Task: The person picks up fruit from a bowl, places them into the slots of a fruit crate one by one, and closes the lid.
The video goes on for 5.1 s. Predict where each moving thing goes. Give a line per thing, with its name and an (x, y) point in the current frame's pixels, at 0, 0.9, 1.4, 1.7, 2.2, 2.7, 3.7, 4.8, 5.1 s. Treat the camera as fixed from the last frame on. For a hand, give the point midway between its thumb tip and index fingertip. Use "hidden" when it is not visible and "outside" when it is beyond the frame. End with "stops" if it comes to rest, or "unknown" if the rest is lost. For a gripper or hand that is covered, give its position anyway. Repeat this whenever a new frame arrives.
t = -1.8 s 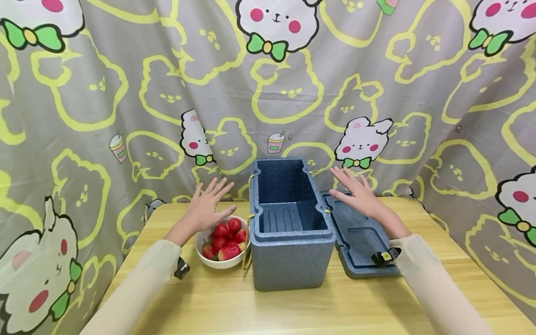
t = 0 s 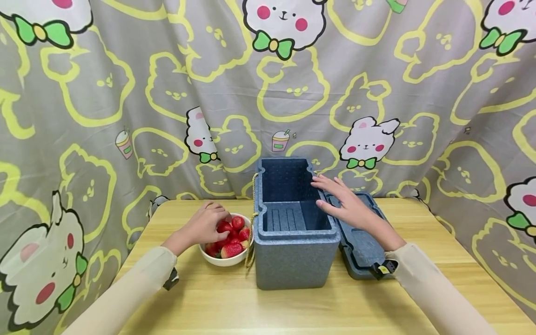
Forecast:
small red strawberry: (224, 227) (223, 212) (227, 188) (239, 168) (267, 159) (282, 176) (298, 211) stops
left hand: (228, 229) (226, 214) (228, 189) (241, 169) (272, 159) (287, 177) (282, 180) (239, 205) (236, 218)

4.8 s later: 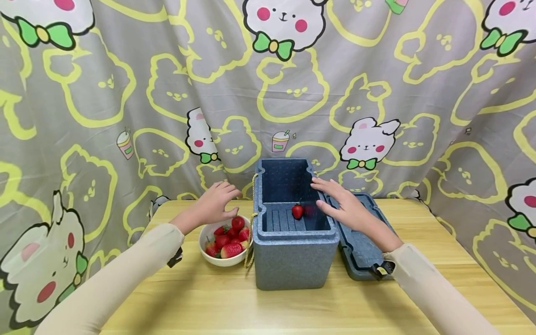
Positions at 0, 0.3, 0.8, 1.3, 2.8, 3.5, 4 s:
round red cherry with stem: (238, 222) (238, 222) (238, 222) (237, 223) (228, 180) (248, 167) (267, 169)
left hand: (239, 205) (236, 218) (237, 224) (238, 224) (229, 182) (249, 169) (267, 170)

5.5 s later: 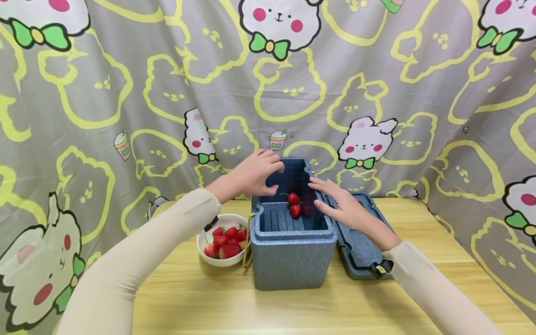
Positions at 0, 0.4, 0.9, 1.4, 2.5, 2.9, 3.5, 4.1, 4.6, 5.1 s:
large strawberry with pale top: (229, 250) (229, 250) (229, 250) (229, 250) (229, 250) (228, 242) (231, 230) (228, 205) (239, 170) (267, 159)
left hand: (280, 180) (274, 177) (251, 177) (236, 198) (232, 244) (233, 244) (236, 233) (234, 206) (244, 170) (273, 159)

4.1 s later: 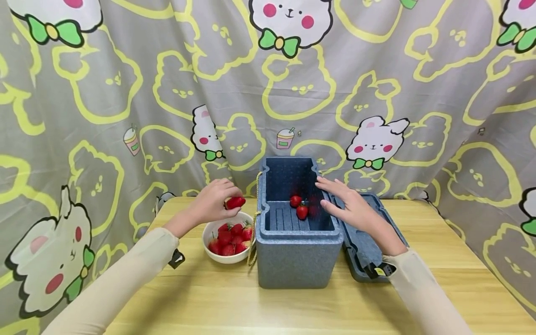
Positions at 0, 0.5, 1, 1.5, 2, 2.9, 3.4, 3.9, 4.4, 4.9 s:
large strawberry with pale top: (234, 203) (246, 168) (274, 158) (286, 168) (279, 203) stops
left hand: (240, 204) (251, 168) (280, 157) (290, 169) (289, 169) (263, 170) (242, 196) (231, 227) (227, 238) (226, 241)

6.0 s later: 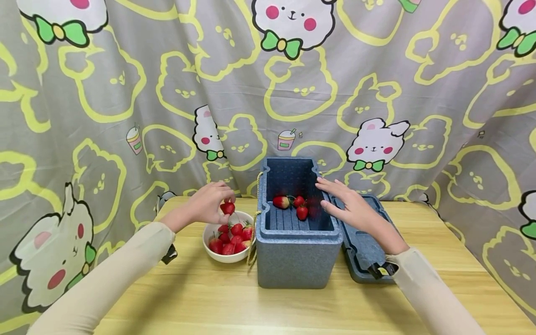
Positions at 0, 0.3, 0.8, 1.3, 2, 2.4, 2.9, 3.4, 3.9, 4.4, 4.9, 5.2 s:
round red cherry with stem: (228, 207) (231, 193) (240, 172) (260, 162) (279, 166) (287, 179) (288, 218) stops
left hand: (229, 211) (232, 196) (242, 174) (261, 164) (282, 168) (290, 181) (291, 181) (274, 173) (244, 189) (246, 220) (248, 234) (248, 236)

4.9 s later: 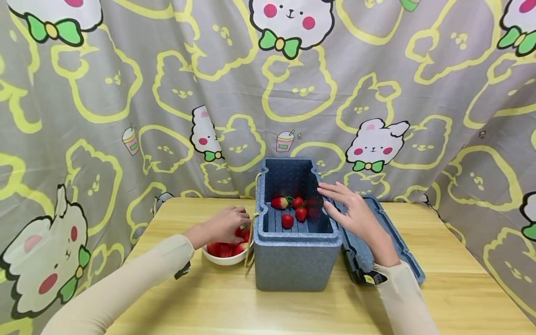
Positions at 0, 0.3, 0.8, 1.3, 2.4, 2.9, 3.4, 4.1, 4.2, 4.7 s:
pointed red strawberry: (244, 234) (243, 236) (242, 236) (242, 234) (235, 216) (233, 194) (238, 172) (278, 166) (282, 168) (294, 180)
left hand: (246, 236) (247, 238) (244, 241) (245, 238) (235, 218) (231, 195) (236, 173) (275, 166) (280, 168) (293, 181)

